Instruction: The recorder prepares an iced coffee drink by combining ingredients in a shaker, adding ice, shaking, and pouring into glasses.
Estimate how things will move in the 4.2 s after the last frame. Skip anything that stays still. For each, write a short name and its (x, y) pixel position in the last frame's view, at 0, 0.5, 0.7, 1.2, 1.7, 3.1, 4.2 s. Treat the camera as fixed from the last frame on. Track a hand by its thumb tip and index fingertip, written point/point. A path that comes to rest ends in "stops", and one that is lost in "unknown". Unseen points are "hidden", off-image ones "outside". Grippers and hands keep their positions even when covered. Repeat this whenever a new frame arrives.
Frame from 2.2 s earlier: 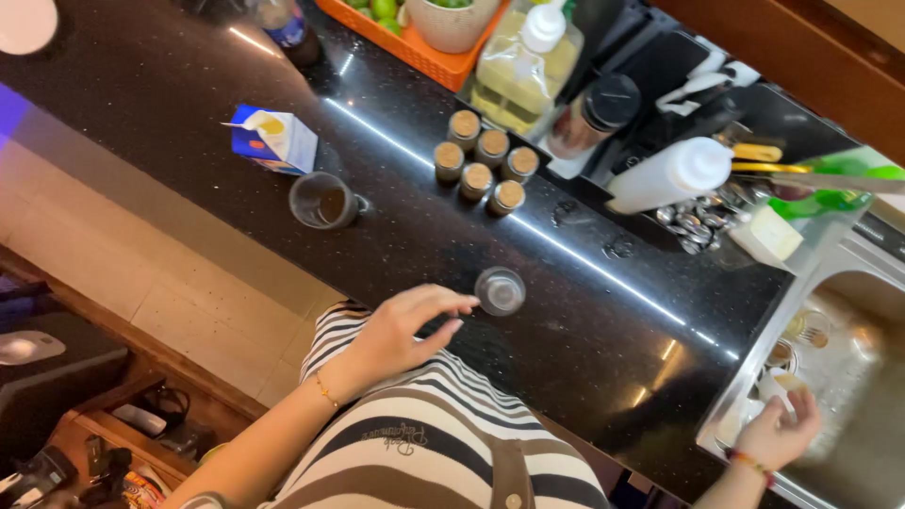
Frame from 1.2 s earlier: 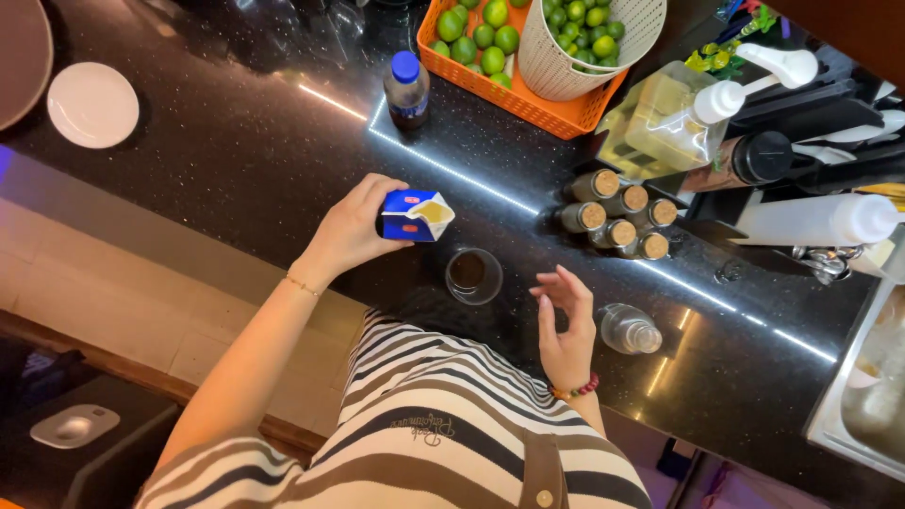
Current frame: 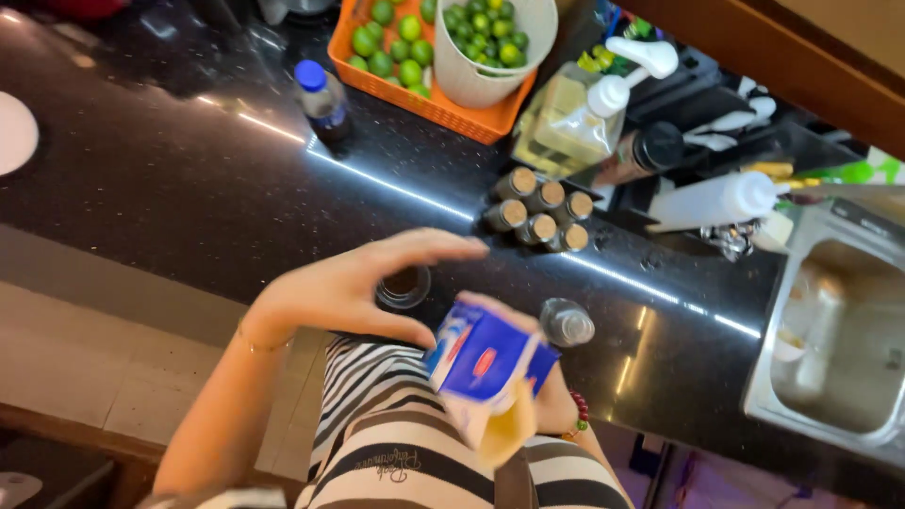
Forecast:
blue and white creamer carton: (489, 370) (562, 290) (553, 285) (565, 280) (581, 284) (559, 279) (445, 182)
clear plastic shaker cup: (403, 286) (410, 266) (431, 268) (452, 292) (457, 295) (455, 284) (426, 277)
left hand: (430, 348)/(477, 249) (424, 292)/(402, 238) (442, 302)/(431, 234) (461, 332)/(470, 251) (467, 339)/(478, 257) (470, 329)/(475, 248) (423, 318)/(416, 258)
right hand: (463, 393)/(475, 320) (533, 319)/(594, 274) (531, 305)/(616, 259) (541, 300)/(641, 266) (564, 293)/(657, 271) (542, 307)/(635, 268) (427, 214)/(472, 181)

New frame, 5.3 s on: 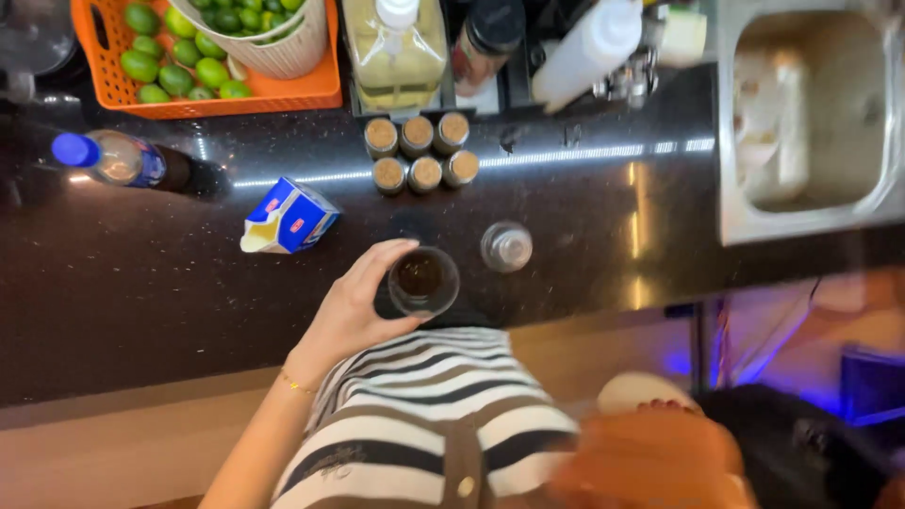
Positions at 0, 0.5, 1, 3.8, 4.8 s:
clear plastic shaker cup: (421, 281) (394, 271) (457, 275) (528, 240) (467, 235)
translucent white squeeze bottle: (588, 54) (583, 45) (685, 214) (695, 198) (565, 206)
left hand: (424, 317)/(413, 244) (405, 305)/(378, 239) (454, 318)/(459, 234) (501, 298)/(543, 198) (469, 288)/(467, 187)
right hand: (599, 257)/(618, 232) (548, 54)/(629, 46) (629, 241)/(599, 205) (714, 243)/(704, 191) (556, 241)/(587, 174)

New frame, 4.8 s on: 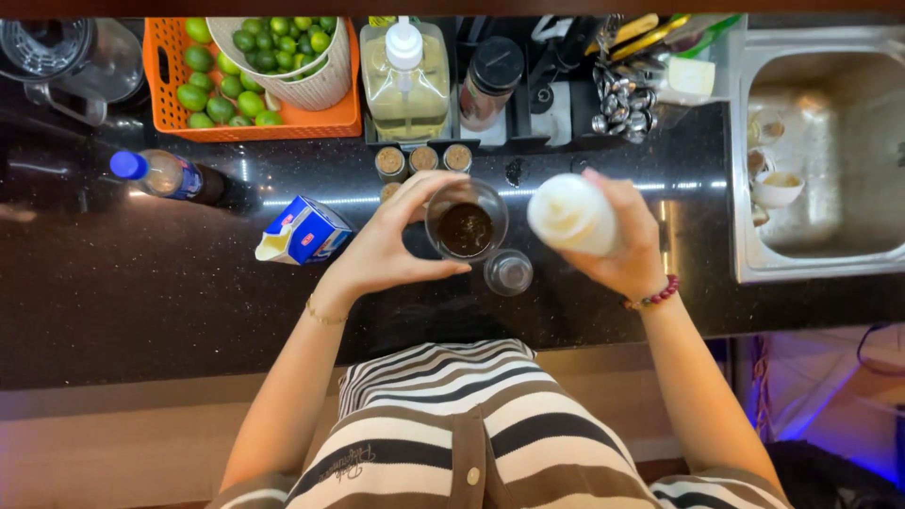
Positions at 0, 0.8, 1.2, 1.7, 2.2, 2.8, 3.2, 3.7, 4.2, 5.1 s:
clear plastic shaker cup: (465, 222) (223, 335) (12, 501) outside outside outside outside outside outside outside
translucent white squeeze bottle: (574, 215) (573, 74) (573, 74) hidden hidden hidden hidden hidden hidden hidden
left hand: (464, 273)/(468, 176) (263, 368)/(180, 302) outside outside outside outside outside outside outside outside
right hand: (556, 242)/(586, 177) (532, 131)/(595, 111) outside outside outside outside outside (139, 182)/(135, 192) (55, 247)/(58, 256) outside

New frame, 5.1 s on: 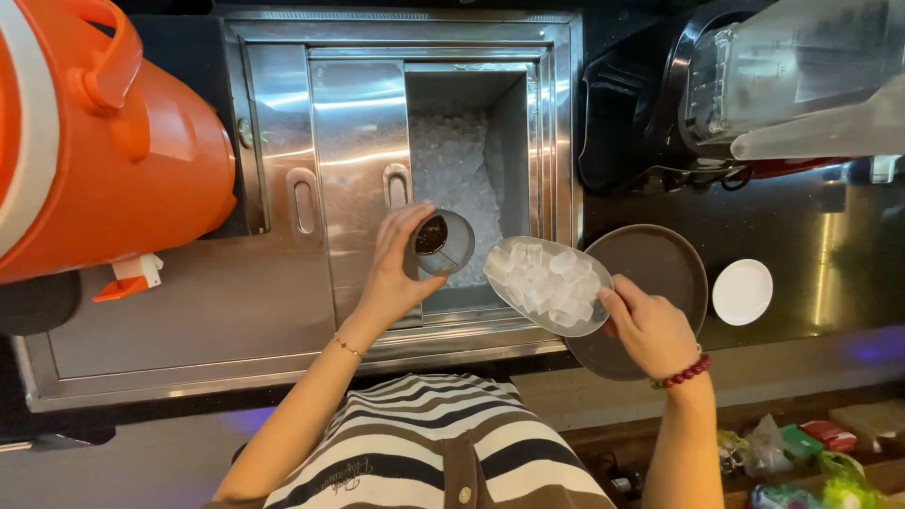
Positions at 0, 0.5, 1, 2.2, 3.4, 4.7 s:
clear plastic shaker cup: (440, 242) (460, 249) (451, 240) (440, 234) (466, 254) (461, 250)
metal ice scoop: (549, 286) (531, 265) (550, 254) (566, 208) (407, 157) (407, 157)
left hand: (445, 273)/(431, 210) (462, 279)/(458, 218) (459, 273)/(440, 207) (447, 267)/(425, 200) (470, 289)/(458, 217) (469, 283)/(457, 212)
right hand: (606, 292)/(608, 304) (595, 278)/(612, 289) (608, 285)/(628, 279) (604, 249)/(617, 228) (483, 287)/(498, 253) (497, 246)/(494, 227)

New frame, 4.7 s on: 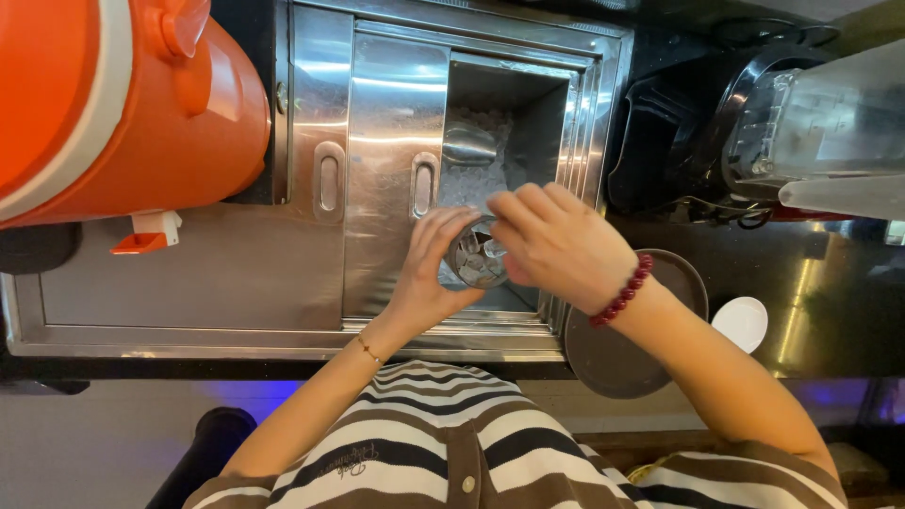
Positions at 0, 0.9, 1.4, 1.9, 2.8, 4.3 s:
clear plastic shaker cup: (478, 253) (490, 259) (600, 283) (869, 219) outside outside
left hand: (484, 286)/(476, 215) (489, 296)/(490, 221) (610, 318)/(601, 244) (862, 252)/(887, 185) outside outside
right hand: (515, 249)/(514, 230) (565, 345)/(575, 320) (708, 400)/(712, 409) (889, 275)/(900, 267) outside outside

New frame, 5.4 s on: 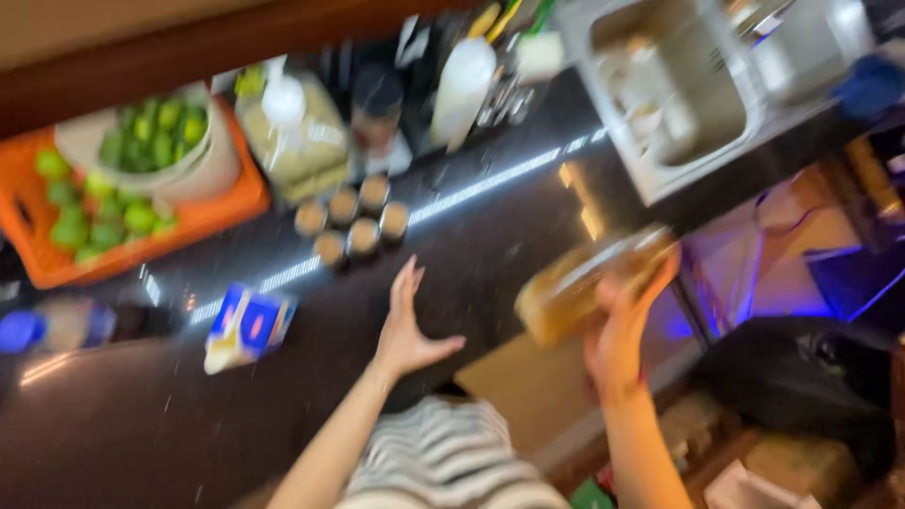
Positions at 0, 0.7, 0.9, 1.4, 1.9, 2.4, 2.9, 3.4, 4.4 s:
clear plastic shaker cup: (568, 300) (580, 265) (581, 246) (505, 310) (518, 269) (482, 314) (492, 296) (516, 268) (500, 277)
clear domed shaker lid: (641, 257) (631, 247) (625, 228) (539, 273) (548, 257) (492, 266) (514, 257) (552, 248) (546, 270)
left hand: (463, 341)/(409, 260) (477, 339)/(436, 265) (485, 333)/(446, 263) (476, 261)/(481, 248) (477, 253)/(493, 248) (459, 248)/(490, 255) (460, 259)/(478, 275) (467, 269)/(483, 278) (461, 283)/(478, 282)
right hand: (682, 219)/(702, 213) (617, 244)/(612, 227) (629, 225)/(608, 211) (524, 276)/(538, 253) (549, 241)/(535, 233) (488, 282)/(485, 246) (503, 266)/(512, 233) (541, 245)/(553, 231) (535, 259)/(535, 254)

